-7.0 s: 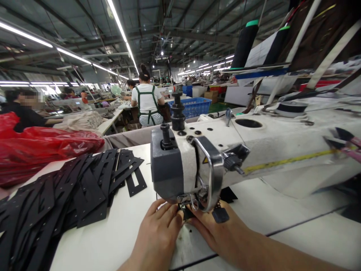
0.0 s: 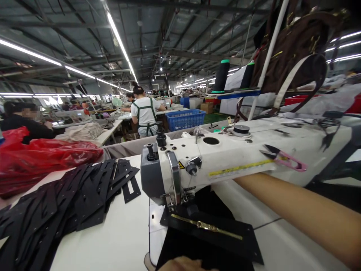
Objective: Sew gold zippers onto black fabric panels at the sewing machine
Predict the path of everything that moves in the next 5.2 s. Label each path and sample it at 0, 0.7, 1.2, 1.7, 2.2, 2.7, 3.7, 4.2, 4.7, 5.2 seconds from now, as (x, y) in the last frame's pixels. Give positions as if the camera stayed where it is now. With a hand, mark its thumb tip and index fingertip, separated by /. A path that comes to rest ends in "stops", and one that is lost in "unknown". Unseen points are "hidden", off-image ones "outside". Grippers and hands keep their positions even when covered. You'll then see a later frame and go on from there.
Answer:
black fabric panel with framed gold zipper: hidden (207, 227) (216, 248) (214, 247) (211, 235) (211, 240) (213, 238) (208, 241) stops

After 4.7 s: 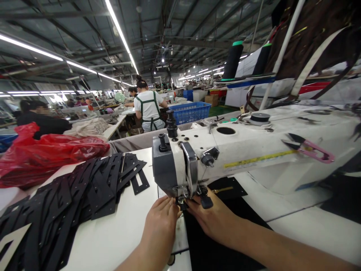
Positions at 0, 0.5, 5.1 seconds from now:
left hand: (179, 207)/(183, 209) (176, 210)/(180, 211) outside
right hand: (192, 207)/(179, 203) (192, 207)/(184, 199) outside/(234, 250)

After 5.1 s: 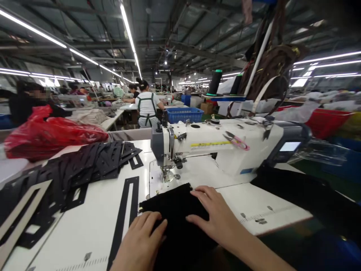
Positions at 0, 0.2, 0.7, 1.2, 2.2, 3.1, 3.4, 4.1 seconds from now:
black fabric panel with gold zipper: (178, 224) (180, 226) (185, 205) (187, 219) (177, 227) (183, 229) (185, 226) (193, 226)
left hand: (158, 231)/(168, 221) (153, 207)/(164, 204) (160, 192)/(161, 193) (146, 220)/(157, 222) (156, 230)/(158, 204) (170, 209)/(171, 208) (159, 204)/(161, 191) (170, 259)/(168, 202)
right hand: (191, 213)/(192, 192) (189, 190)/(186, 184) (212, 189)/(207, 190) outside/(180, 264) (178, 185)/(177, 181) (181, 187)/(185, 198) (182, 182)/(198, 187) (199, 208)/(198, 193)

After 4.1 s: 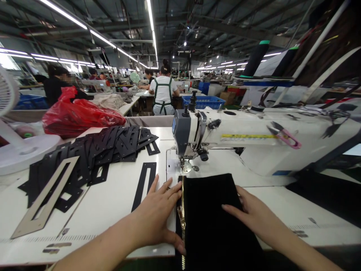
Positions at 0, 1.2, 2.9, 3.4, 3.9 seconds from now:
black fabric panel with gold zipper: (214, 222) (211, 202) (217, 209) stops
black slotted zipper frame piece: (145, 188) (145, 188) (143, 208) (147, 213) (159, 212)
left hand: (190, 251)/(186, 192) (193, 237)/(187, 182) (141, 255)/(144, 212) (141, 249)/(152, 212) (152, 246)/(162, 206)
right hand: (222, 205)/(219, 189) (192, 202)/(183, 183) unknown

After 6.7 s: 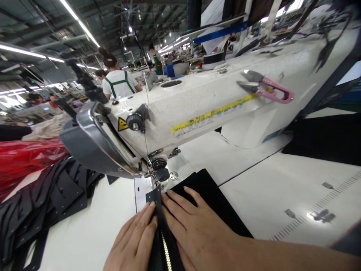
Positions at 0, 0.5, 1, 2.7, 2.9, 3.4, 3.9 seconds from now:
black fabric panel with gold zipper: (202, 218) (198, 224) (199, 219) (197, 190) (199, 191) (196, 193) (200, 192)
black slotted zipper frame piece: (164, 241) (161, 246) (160, 240) (164, 206) (166, 208) stops
right hand: (171, 241)/(155, 211) (184, 244)/(153, 221) (186, 237)/(153, 217) (171, 205)/(156, 186) (178, 205)/(156, 191) (181, 208)/(155, 193) (181, 207)/(156, 192)

